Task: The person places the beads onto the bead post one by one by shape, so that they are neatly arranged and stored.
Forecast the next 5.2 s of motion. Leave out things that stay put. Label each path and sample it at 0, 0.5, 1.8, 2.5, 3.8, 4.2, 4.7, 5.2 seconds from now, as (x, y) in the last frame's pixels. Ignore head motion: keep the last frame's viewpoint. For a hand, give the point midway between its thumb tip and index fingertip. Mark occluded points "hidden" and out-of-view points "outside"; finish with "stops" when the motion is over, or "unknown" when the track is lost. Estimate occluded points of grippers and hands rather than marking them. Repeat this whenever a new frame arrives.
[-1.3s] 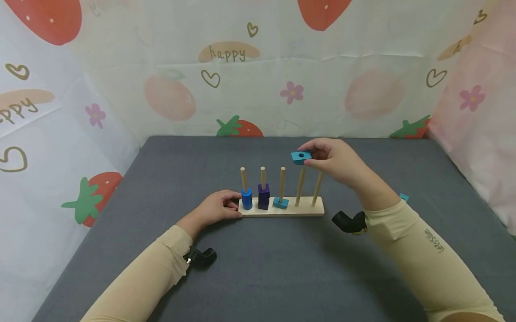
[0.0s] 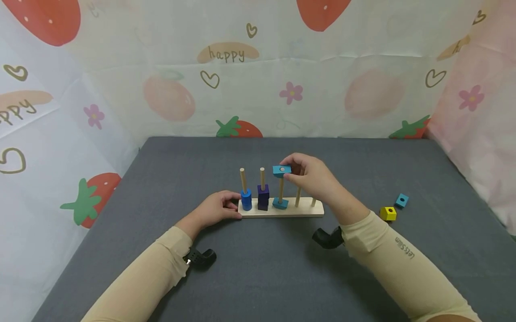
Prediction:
light blue rectangular bead: (281, 171) (281, 176) (280, 197) stops
right hand: (277, 171) (281, 170) (280, 193) (281, 193) (286, 162) (305, 150) (353, 152) (383, 169)

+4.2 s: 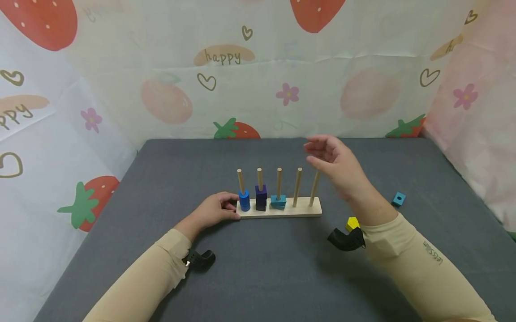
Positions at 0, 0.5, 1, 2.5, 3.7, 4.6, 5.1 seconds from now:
light blue rectangular bead: (398, 199) (398, 199) (398, 199) (397, 201) (368, 159) (299, 157) (282, 163)
right hand: (302, 150) (349, 151) (380, 168) (383, 198) (356, 159) (295, 159) (280, 164)

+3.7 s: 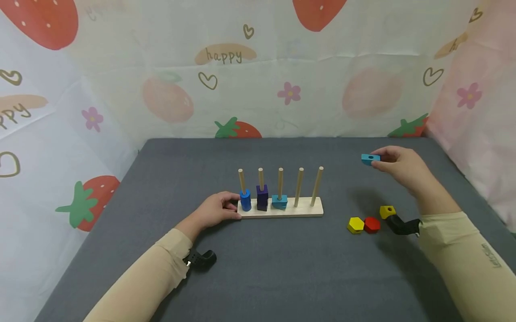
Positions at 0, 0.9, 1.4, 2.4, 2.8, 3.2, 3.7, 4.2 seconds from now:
light blue rectangular bead: (370, 159) (300, 157) (283, 163) (280, 168) (280, 170) (280, 175) (279, 186) (279, 195)
right hand: (359, 159) (297, 159) (281, 164) (279, 168) (281, 167) (279, 173) (280, 183) (279, 191)

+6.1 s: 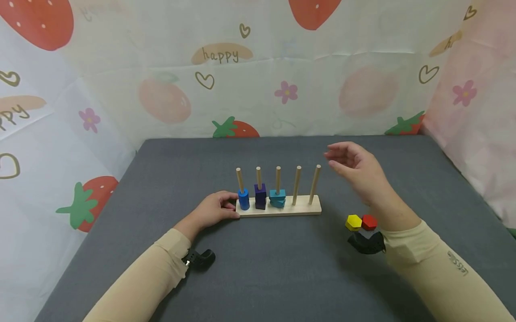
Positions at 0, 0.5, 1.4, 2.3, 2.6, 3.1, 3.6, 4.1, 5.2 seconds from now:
yellow hexagonal bead: (384, 210) (384, 210) (385, 208) (382, 185) (374, 164) (338, 147) (305, 152) (298, 162) (297, 179)
right hand: (320, 156) (363, 172) (370, 198) (369, 181) (362, 162) (329, 148) (299, 153) (292, 163) (294, 179)

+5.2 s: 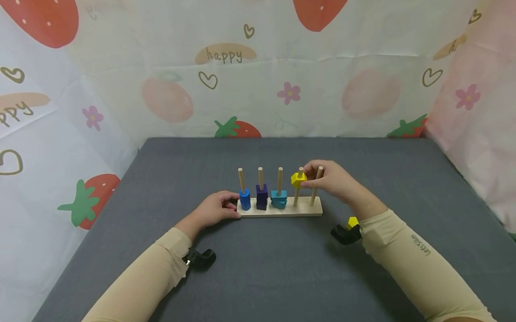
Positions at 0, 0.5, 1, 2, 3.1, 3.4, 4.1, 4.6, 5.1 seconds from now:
yellow hexagonal bead: (298, 180) (296, 193) (295, 201) stops
red hexagonal bead: (371, 225) (371, 225) (371, 225) (371, 225) (371, 224) (371, 224) (370, 212) (354, 173) (326, 157)
right hand: (296, 180) (293, 193) (293, 198) (328, 197) (360, 220) (362, 220) (358, 210) (341, 176) (317, 160)

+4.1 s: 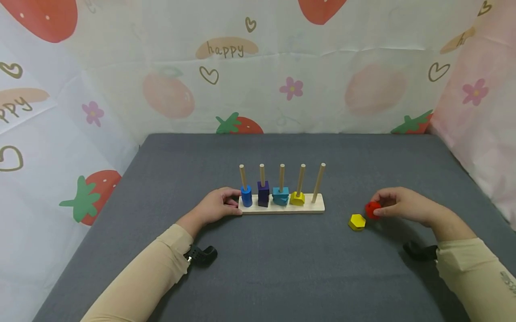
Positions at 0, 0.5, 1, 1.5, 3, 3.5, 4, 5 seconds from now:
red hexagonal bead: (373, 210) (357, 170) (329, 154) (306, 158) (299, 188) stops
right hand: (360, 208) (344, 173) (319, 157) (299, 160) (296, 189) (295, 190) (311, 189) (344, 216)

